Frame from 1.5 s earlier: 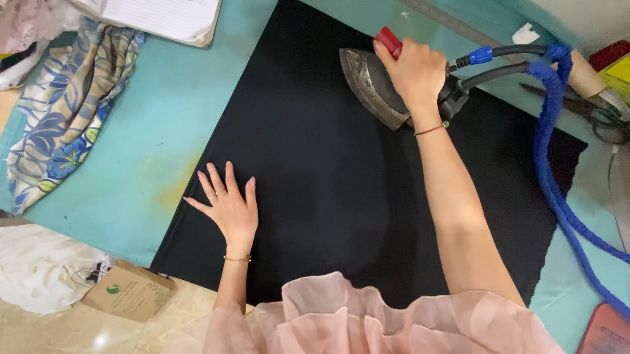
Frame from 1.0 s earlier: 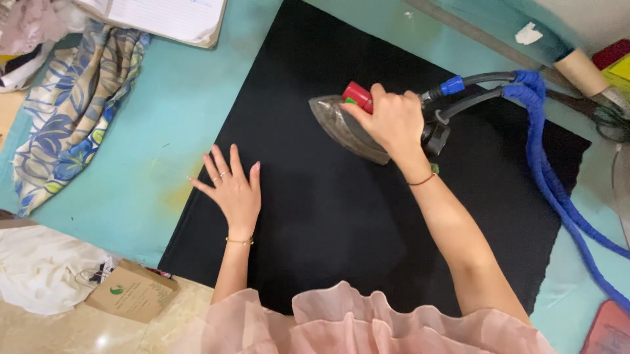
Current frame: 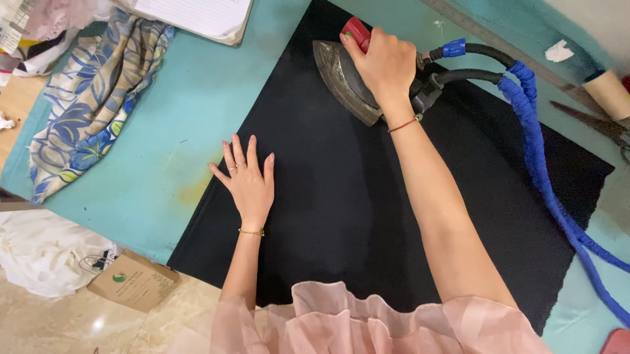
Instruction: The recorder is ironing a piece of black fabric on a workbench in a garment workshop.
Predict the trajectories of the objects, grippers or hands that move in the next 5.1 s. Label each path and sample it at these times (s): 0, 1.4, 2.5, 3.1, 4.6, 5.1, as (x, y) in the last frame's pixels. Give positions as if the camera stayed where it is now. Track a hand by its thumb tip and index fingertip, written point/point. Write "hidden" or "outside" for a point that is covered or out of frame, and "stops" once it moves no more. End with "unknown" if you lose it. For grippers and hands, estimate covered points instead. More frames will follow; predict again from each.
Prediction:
steam iron with red handle: (362, 83) (358, 71) (339, 67) (348, 46) (433, 207) (469, 226)
left hand: (270, 156)/(252, 138) (267, 153)/(248, 135) (264, 149)/(246, 131) (264, 144)/(245, 127) (263, 138)/(244, 119) (268, 144)/(246, 124)
right hand: (342, 36)/(374, 47) (340, 23)/(373, 33) (319, 19)/(349, 34) outside/(359, 10) (416, 205)/(447, 202) (454, 211)/(485, 219)

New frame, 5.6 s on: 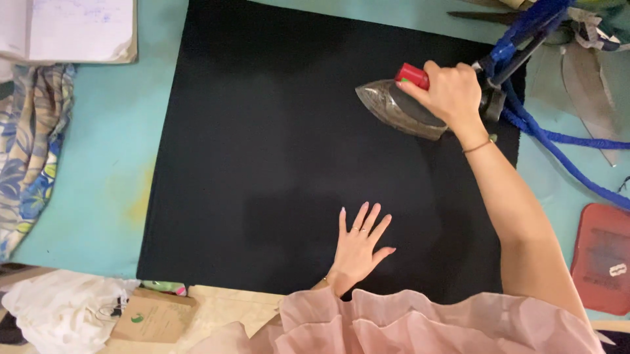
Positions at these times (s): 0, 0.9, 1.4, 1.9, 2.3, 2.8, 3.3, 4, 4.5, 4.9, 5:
steam iron with red handle: (418, 106) (470, 185) (468, 142) (376, 133) (335, 106) (354, 96) (361, 74) (351, 58) (335, 65) (305, 65) (303, 53)
left hand: (391, 247)/(386, 213) (406, 261)/(398, 228) (380, 236)/(362, 209) (321, 216)/(294, 197) (313, 215)/(286, 197) (272, 167)/(249, 149) (232, 103)/(213, 84) (192, 50)/(185, 39) (187, 46)/(180, 36) stops
right hand: (399, 86)/(433, 82) (449, 177)/(477, 169) (451, 128)/(481, 125) (346, 123)/(376, 115) (301, 75)/(335, 78) (325, 59)/(358, 69) (344, 36)/(375, 50) (335, 27)/(368, 31) (318, 36)/(350, 44) (283, 40)/(315, 44) (279, 20)/(313, 29)

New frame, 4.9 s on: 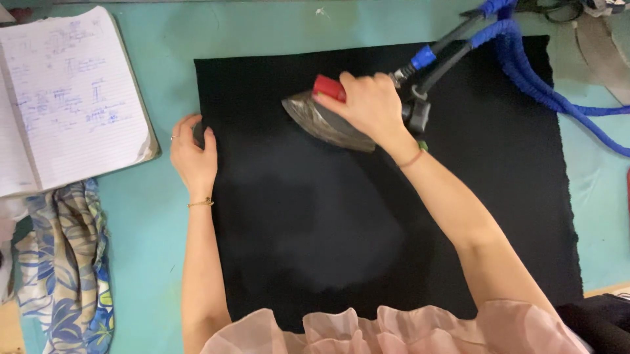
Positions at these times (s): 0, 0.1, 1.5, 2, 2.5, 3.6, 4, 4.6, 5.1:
steam iron with red handle: (343, 118) (337, 105) (520, 161) (572, 138) (594, 116) (594, 105) (606, 97) (598, 181) (604, 244)
left hand: (207, 129)/(199, 119) (206, 129)/(199, 118) (222, 134)/(205, 123) (310, 155)/(283, 133) (428, 210)/(409, 182) (496, 210)/(478, 186) (494, 212)/(475, 187) (472, 194)/(452, 171) (459, 194)/(439, 170)
right hand: (315, 99)/(348, 93) (307, 80)/(341, 78) (529, 128)/(552, 149) (596, 95)/(611, 121) (618, 68)/outside (584, 75)/(607, 71) (596, 67)/(611, 50) (582, 167)/(609, 154) (585, 244)/(617, 233)

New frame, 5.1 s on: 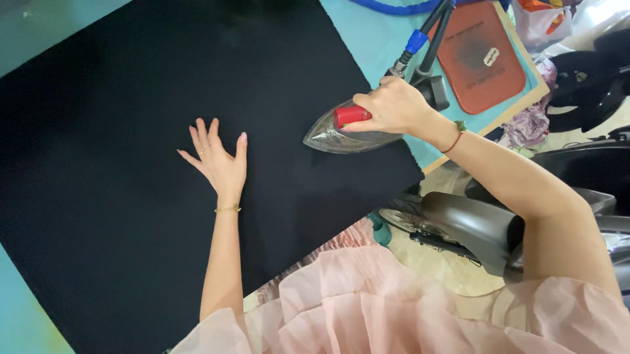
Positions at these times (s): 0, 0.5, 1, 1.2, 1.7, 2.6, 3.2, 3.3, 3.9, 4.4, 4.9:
steam iron with red handle: (362, 126) (367, 126) (354, 141) (359, 156) (358, 152) (473, 113) (496, 93) (496, 93) hidden hidden hidden
left hand: (244, 137)/(215, 122) (241, 230)/(211, 217) (249, 223)/(219, 210) (248, 219)/(216, 206) (246, 213)/(216, 201) (238, 244)/(207, 231) (242, 245)/(210, 233) (243, 245)/(210, 235) (201, 321)/(165, 334) outside outside
right hand: (346, 134)/(370, 110) (342, 122)/(370, 102) (334, 142)/(354, 119) (343, 169)/(356, 139) (344, 162)/(361, 133) (453, 107)/(483, 93) (499, 70)/(525, 42) (500, 71)/(533, 37) (331, 188)/(327, 167) (255, 276)/(240, 262) (185, 275)/(167, 265)

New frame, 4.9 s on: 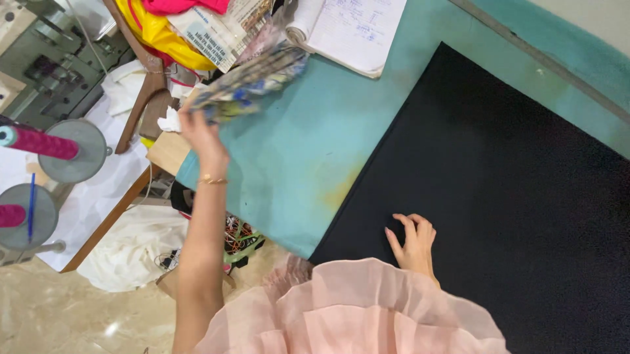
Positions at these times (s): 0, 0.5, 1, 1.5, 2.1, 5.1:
black fabric piece: (502, 221) (502, 221) (502, 221) (502, 221) (502, 221) (339, 172)
blue floral patterned cloth: (251, 87) (260, 46) (235, 67) stops
open lined notebook: (349, 31) (349, 31) outside outside outside outside
left hand: (204, 108)/(201, 102) (244, 76)/(213, 61) (307, 46)/(293, 21) (322, 51)/(296, 34) outside outside
right hand: (387, 232)/(395, 217) (370, 98)/(385, 87) (379, 43)/(384, 46) (394, 83)/(398, 71) outside (589, 190)/(599, 182)

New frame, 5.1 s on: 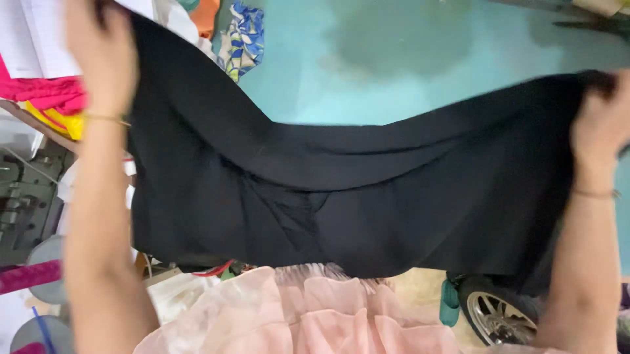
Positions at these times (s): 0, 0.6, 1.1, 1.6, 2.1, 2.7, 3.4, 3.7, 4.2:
black fabric piece: (340, 192) (322, 174) (307, 109) (301, 97) (298, 105) (335, 101) (358, 152) (362, 149) (374, 142)
left hand: (114, 30)/(102, 11) (275, 158)/(267, 147) (47, 57)/(45, 56) (238, 117)/(223, 99) (197, 103)/(196, 101) (183, 111)/(178, 113) (254, 115)/(251, 111) (265, 115)/(261, 105) (282, 109)/(278, 100)
right hand: (573, 92)/(579, 80) (485, 196)/(511, 190) (530, 18)/(533, 2) (419, 76)/(430, 62) (461, 57)/(465, 61) (568, 87)/(562, 88) (520, 191)/(525, 194) (514, 196)/(527, 190) (560, 187)/(561, 181)

